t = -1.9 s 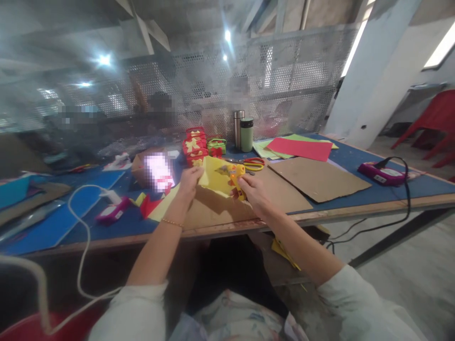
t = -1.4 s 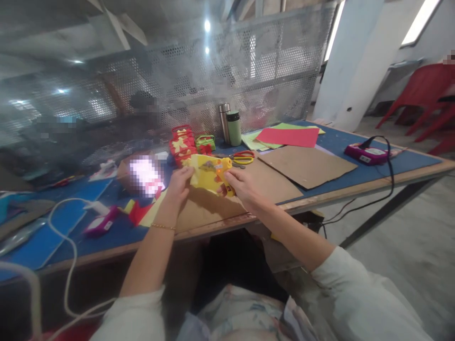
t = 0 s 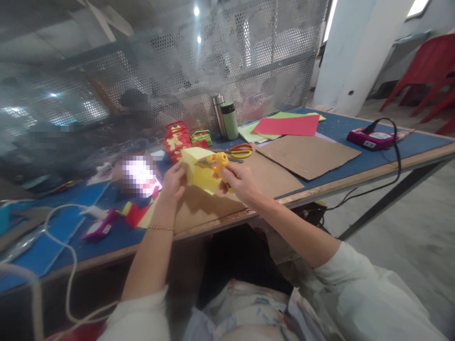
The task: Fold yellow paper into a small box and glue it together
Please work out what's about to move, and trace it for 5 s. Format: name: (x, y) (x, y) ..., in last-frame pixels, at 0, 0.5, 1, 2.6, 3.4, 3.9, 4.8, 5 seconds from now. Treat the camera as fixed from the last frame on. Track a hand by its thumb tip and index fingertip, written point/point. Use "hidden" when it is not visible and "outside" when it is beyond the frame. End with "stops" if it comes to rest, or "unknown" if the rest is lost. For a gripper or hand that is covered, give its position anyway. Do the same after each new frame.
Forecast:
yellow folded paper box: (198, 171) (199, 172) (202, 172) hidden (217, 201) (215, 199) (223, 204) (224, 203)
yellow hot glue gun: (220, 163) (220, 161) (220, 162) (299, 141) (294, 159) stops
right hand: (217, 169)/(218, 179) (218, 166)/(220, 177) (216, 167)/(218, 178) (306, 146)/(301, 146) (208, 181)/(212, 180) (217, 182)/(222, 181) (220, 190)/(225, 187) (224, 188)/(226, 186)

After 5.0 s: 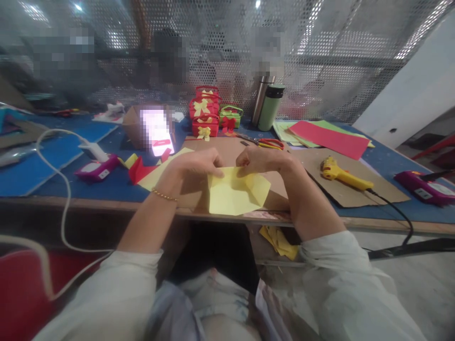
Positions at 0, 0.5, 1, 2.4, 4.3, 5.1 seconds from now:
yellow folded paper box: (237, 192) (238, 193) (237, 194) (230, 191) (228, 159) (236, 167)
left hand: (223, 179)/(218, 181) (227, 180)/(219, 182) (228, 181)/(221, 182) (222, 176)/(217, 178) (197, 109)/(211, 135) (223, 145)/(217, 152)
right hand: (243, 176)/(246, 175) (244, 177)/(247, 176) (244, 176)/(248, 175) (244, 176)/(250, 172) (234, 142)/(232, 146) (234, 137)/(228, 128)

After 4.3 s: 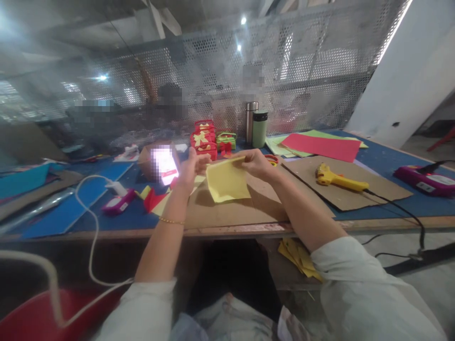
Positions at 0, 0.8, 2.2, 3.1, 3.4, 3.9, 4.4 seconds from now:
yellow folded paper box: (227, 180) (234, 187) (232, 187) (234, 194) (232, 212) (231, 207) (230, 205)
left hand: (196, 145)/(211, 162) (220, 170)/(217, 176) (225, 169)/(225, 173) (225, 171)/(225, 174) (232, 184)/(231, 188) (229, 183)/(224, 189) (225, 179)/(227, 183)
right hand: (230, 166)/(229, 168) (227, 163)/(223, 155) (228, 169)/(235, 174) (228, 160)/(232, 170) (226, 176)/(232, 181) (227, 178)/(230, 180) (228, 177)/(228, 178)

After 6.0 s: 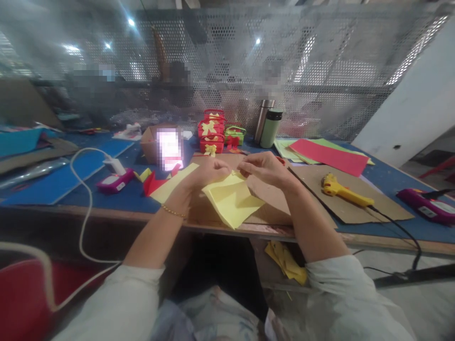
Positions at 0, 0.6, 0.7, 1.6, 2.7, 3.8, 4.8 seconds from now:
yellow folded paper box: (232, 200) (233, 200) (233, 200) (232, 201) (235, 196) (239, 195) (231, 171)
left hand: (231, 174)/(231, 181) (234, 174)/(229, 183) (234, 175)/(230, 182) (234, 172)/(224, 179) (233, 160)/(227, 174) (237, 170)/(228, 177) (226, 152)/(224, 156)
right hand: (237, 167)/(241, 176) (238, 172)/(245, 180) (237, 173)/(244, 180) (237, 173)/(245, 181) (236, 175)/(245, 180) (237, 174)/(242, 179) (242, 158)/(249, 164)

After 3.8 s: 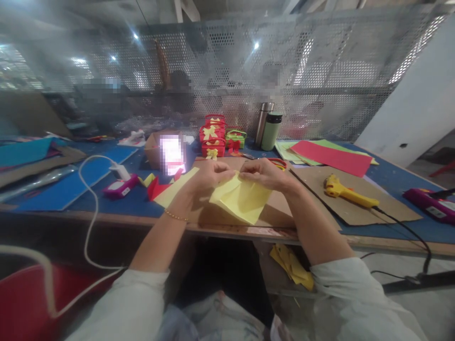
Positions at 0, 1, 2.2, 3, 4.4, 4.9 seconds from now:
yellow folded paper box: (241, 198) (233, 174) (230, 192) stops
left hand: (239, 173)/(230, 181) (227, 156)/(225, 160) (236, 167)/(234, 171) (232, 166)/(230, 172) (236, 165)/(230, 174) (236, 166)/(233, 172)
right hand: (239, 177)/(244, 182) (243, 161)/(251, 167) (236, 166)/(238, 167) (235, 168)/(231, 173) (234, 167)/(241, 174) (233, 167)/(241, 174)

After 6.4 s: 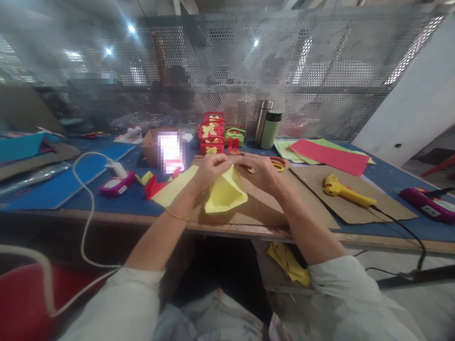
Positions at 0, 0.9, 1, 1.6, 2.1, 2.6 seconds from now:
right hand: (239, 167)/(235, 171) (236, 166)/(239, 172) (236, 166)/(239, 173) (234, 167)/(242, 172) (232, 167)/(240, 171) (235, 162)/(243, 175)

